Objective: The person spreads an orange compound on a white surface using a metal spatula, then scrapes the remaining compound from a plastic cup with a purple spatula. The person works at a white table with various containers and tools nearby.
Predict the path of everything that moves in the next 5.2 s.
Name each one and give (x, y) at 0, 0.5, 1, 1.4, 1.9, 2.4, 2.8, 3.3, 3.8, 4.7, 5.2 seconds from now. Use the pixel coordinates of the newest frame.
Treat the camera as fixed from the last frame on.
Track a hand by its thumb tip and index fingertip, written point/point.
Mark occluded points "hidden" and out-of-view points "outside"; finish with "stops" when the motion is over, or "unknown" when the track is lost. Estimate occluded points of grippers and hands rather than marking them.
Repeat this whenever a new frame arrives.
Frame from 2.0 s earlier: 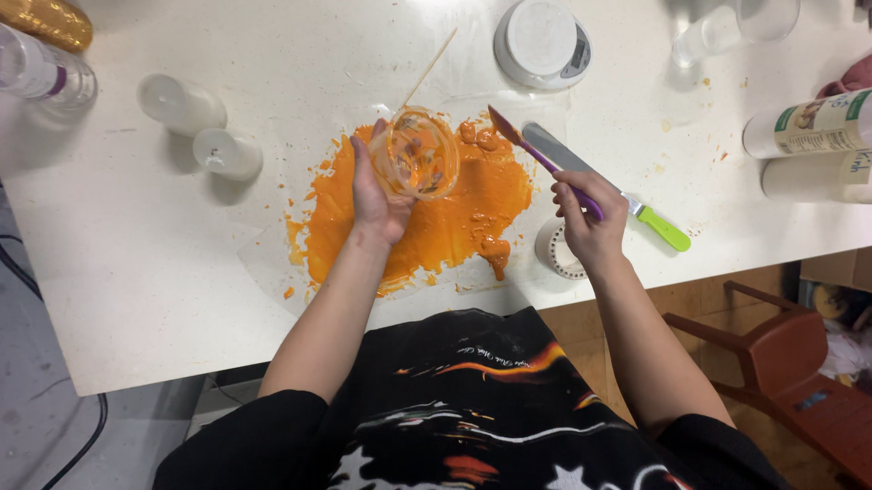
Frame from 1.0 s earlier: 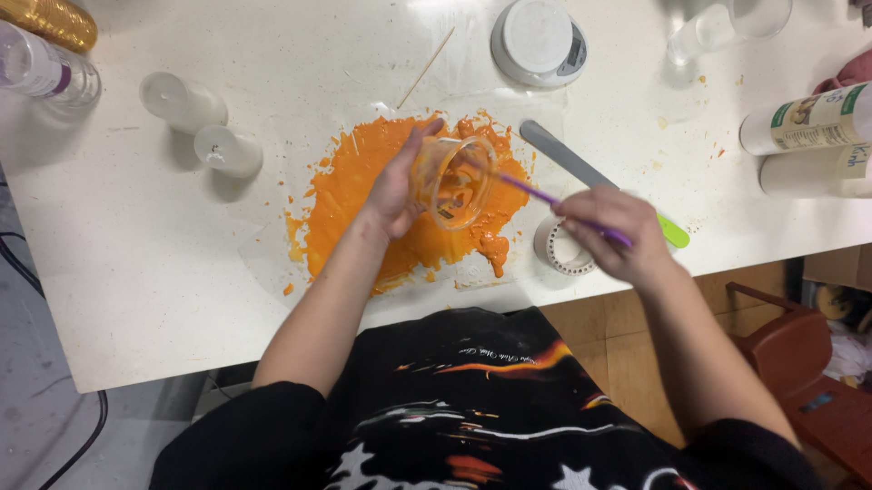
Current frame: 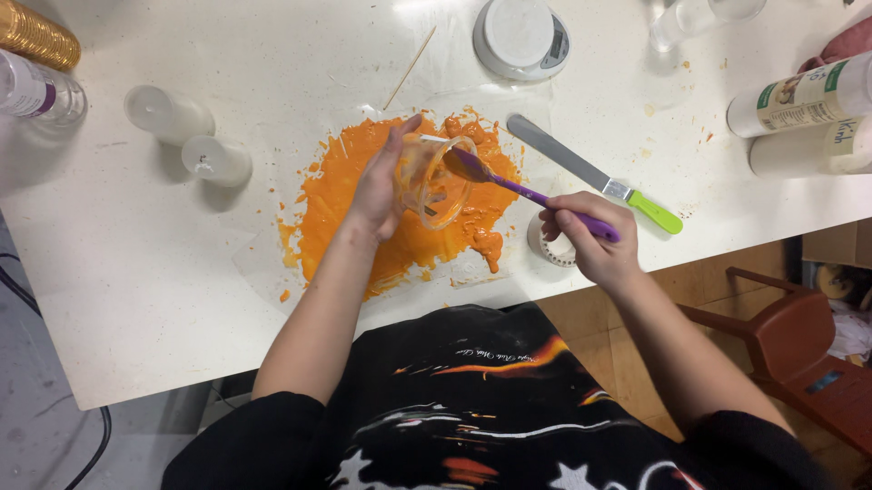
clear plastic cup with orange residue: (436, 178) (426, 172) (431, 173) (441, 183) (432, 175) (414, 160) (439, 153) (438, 110) (429, 108) (459, 98) (428, 90)
purple silicone spatula: (531, 195) (526, 212) (517, 224) (516, 202) (495, 235) (503, 190) (539, 188) (531, 190) (530, 146) (543, 162) (537, 155)
left hand: (390, 131)/(418, 121) (392, 125)/(412, 118) (383, 142)/(402, 119) (394, 140)/(426, 132) (381, 151)/(403, 113) (354, 169)/(362, 121) (372, 138)/(409, 116) (376, 88)/(399, 76) (411, 84)/(388, 30) (470, 69)/(444, 4) (426, 43)/(392, 4)
right hand: (562, 214)/(550, 206) (559, 228)/(548, 223) (558, 220)/(539, 223) (542, 228)/(537, 217) (528, 238)/(508, 235) (567, 218)/(551, 217) (581, 222)/(569, 199) (560, 232)/(555, 209) (551, 174)/(545, 160) (571, 192)/(558, 175) (558, 178)/(551, 165)

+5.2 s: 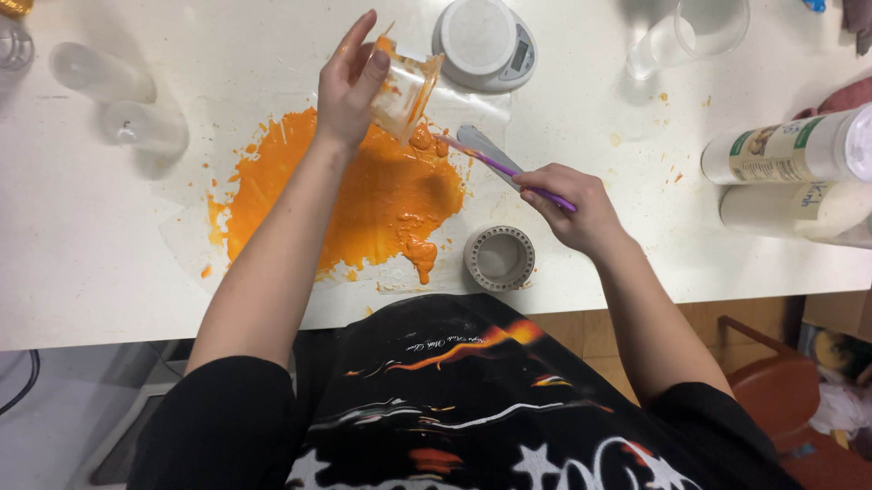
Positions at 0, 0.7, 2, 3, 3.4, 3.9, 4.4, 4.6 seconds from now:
clear plastic cup with orange residue: (399, 90) (404, 139) (393, 152) (397, 143) (399, 146) (403, 151) (420, 160) (421, 161)
purple silicone spatula: (504, 170) (497, 159) (508, 180) (503, 187) (495, 202) (488, 189) (509, 134) (508, 118)
left hand: (393, 43)/outside (339, 89)/(397, 80) (326, 113)/(368, 72) (355, 102)/(378, 73) (352, 105)/(374, 80) (336, 120)/(379, 92) (363, 110)/(410, 111) (372, 108)/(435, 128)
right hand: (521, 197)/(516, 183) (525, 182)/(516, 167) (548, 191)/(532, 183) (537, 208)/(525, 198) (533, 211)/(516, 205) (528, 189)/(512, 185) (543, 124)/(535, 125) (541, 105)/(533, 106)

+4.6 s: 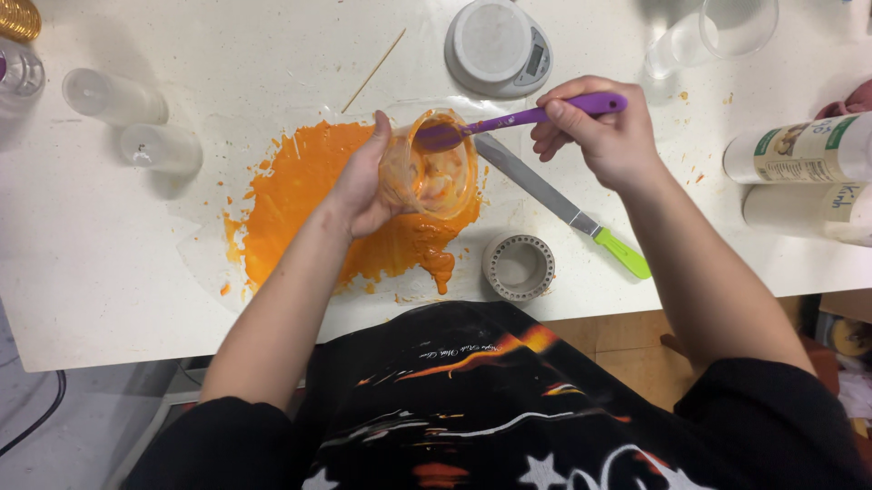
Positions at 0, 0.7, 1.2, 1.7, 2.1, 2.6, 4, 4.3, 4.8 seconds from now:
clear plastic cup with orange residue: (429, 165) (420, 163) (404, 118) (409, 123) (406, 123) (396, 121) (387, 135) (369, 129) (365, 126)
purple silicone spatula: (518, 118) (536, 152) (530, 198) (524, 158) (471, 153) (466, 159) (515, 182) (488, 173) (499, 185)
left hand: (378, 112)/(443, 130) (370, 118)/(436, 135) (350, 78)/(413, 91) (366, 70)/(400, 68) (377, 94)/(389, 55) (368, 108)/(380, 68) (373, 109)/(367, 76) (349, 102)/(350, 77) (303, 78)/(372, 86)
right hand: (553, 103)/(544, 105) (589, 159)/(577, 151) (571, 233)/(558, 225) (569, 173)/(559, 162) (499, 155)/(485, 152) (498, 164)/(486, 159) (539, 183)/(530, 182) (505, 176)/(496, 171) (534, 196)/(522, 191)

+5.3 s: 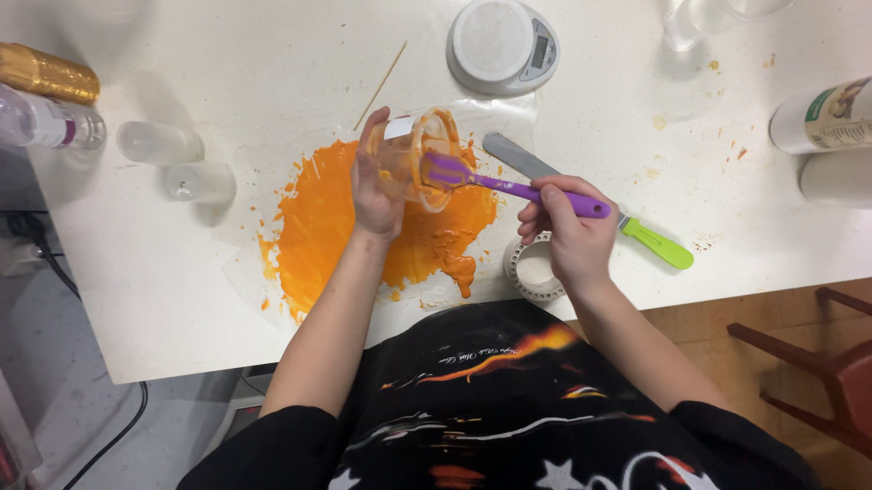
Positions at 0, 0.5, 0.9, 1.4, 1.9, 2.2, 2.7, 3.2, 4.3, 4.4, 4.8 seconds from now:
clear plastic cup with orange residue: (414, 159) (443, 174) (449, 190) (433, 178) (443, 171) (440, 169) (433, 155) (411, 104) (413, 95) (413, 90) (429, 87)
purple silicone spatula: (514, 188) (531, 158) (529, 147) (543, 174) (507, 185) (493, 186) (542, 173) (519, 188) (539, 140) (533, 142) (519, 158)
left hand: (356, 151)/(384, 108) (394, 137)/(432, 127) (402, 135)/(461, 153) (362, 141)/(428, 131) (369, 154)/(423, 125) (358, 160)/(438, 140) (355, 149)/(430, 126) (336, 72)/(407, 71) (361, 36)/(409, 33) (359, 32)/(407, 25) (365, 35)/(419, 14)
right hand: (550, 188)/(535, 185) (570, 147)/(560, 146) (566, 149)/(560, 145) (587, 168)/(577, 169) (547, 187)/(534, 186) (541, 191)/(528, 187) (603, 183)/(590, 176) (553, 234)/(538, 211) (581, 174)/(573, 161) (582, 172)/(571, 158) (577, 162)/(556, 157)

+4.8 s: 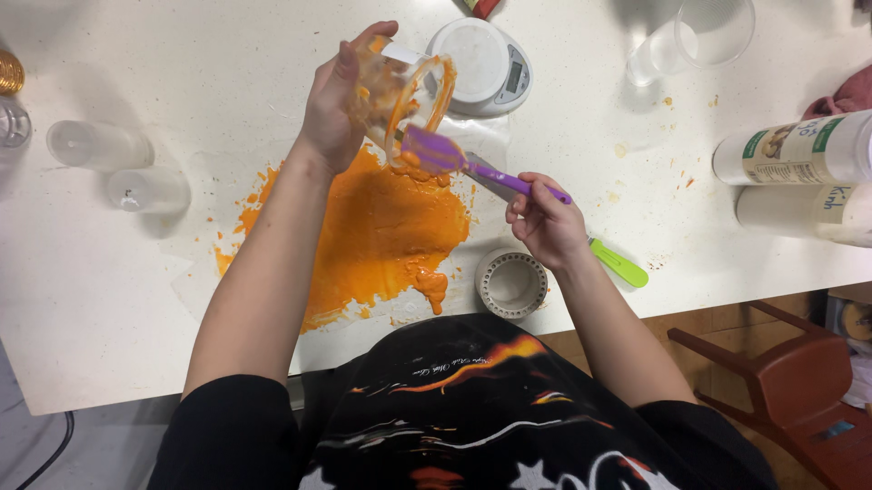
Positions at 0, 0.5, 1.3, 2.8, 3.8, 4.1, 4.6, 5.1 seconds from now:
clear plastic cup with orange residue: (402, 98) (344, 103) (317, 114) (372, 217) (352, 190) (370, 188) (378, 184) (375, 178)
purple silicone spatula: (486, 170) (486, 181) (483, 125) (434, 263) (474, 263) (513, 237) (496, 254) (481, 238)
left hand: (341, 44)/(393, 27) (314, 72)/(320, 30) (228, 109)/(300, 76) (309, 208)/(362, 157) (286, 167)/(337, 125) (315, 144)/(367, 117) (335, 140)/(376, 123) (321, 145)/(360, 115)
right hand: (540, 176)/(521, 171) (514, 200)/(504, 192) (508, 141)/(502, 128) (481, 275)/(465, 269) (522, 285)/(505, 269) (556, 269)/(543, 250) (534, 275)/(523, 261) (551, 256)/(532, 253)

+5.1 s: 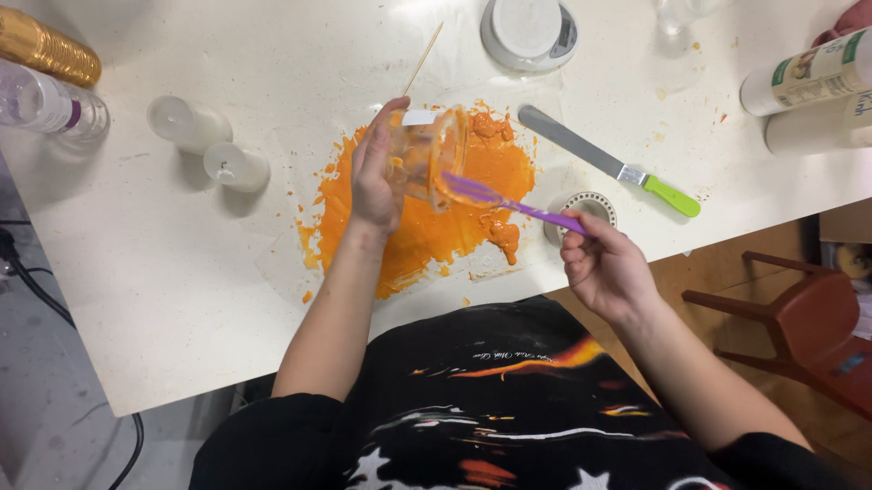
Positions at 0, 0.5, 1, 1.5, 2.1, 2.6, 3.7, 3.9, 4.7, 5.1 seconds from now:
clear plastic cup with orange residue: (426, 157) (427, 163) (433, 175) (433, 177) (447, 193) (450, 178) (417, 112) (422, 101) (333, 163) (342, 196)
purple silicone spatula: (520, 208) (556, 201) (566, 186) (574, 177) (576, 155) (602, 152) (578, 134) (536, 134) (535, 147) (488, 149)
left hand: (380, 127)/(406, 100) (384, 143)/(405, 113) (390, 139)/(418, 119) (398, 137)/(425, 133) (417, 141)/(447, 162) (407, 139)/(460, 144) (361, 61)/(406, 58) (378, 58)/(407, 50) (274, 156)/(287, 127) (290, 191)/(302, 160)
right hand: (590, 215)/(571, 215) (606, 209)/(587, 202) (625, 189)/(607, 186) (629, 176)/(611, 174) (626, 148)/(612, 145) (667, 145)/(649, 142) (624, 159)/(612, 140) (592, 152)/(575, 141) (578, 171)/(564, 159) (513, 166)/(506, 156)

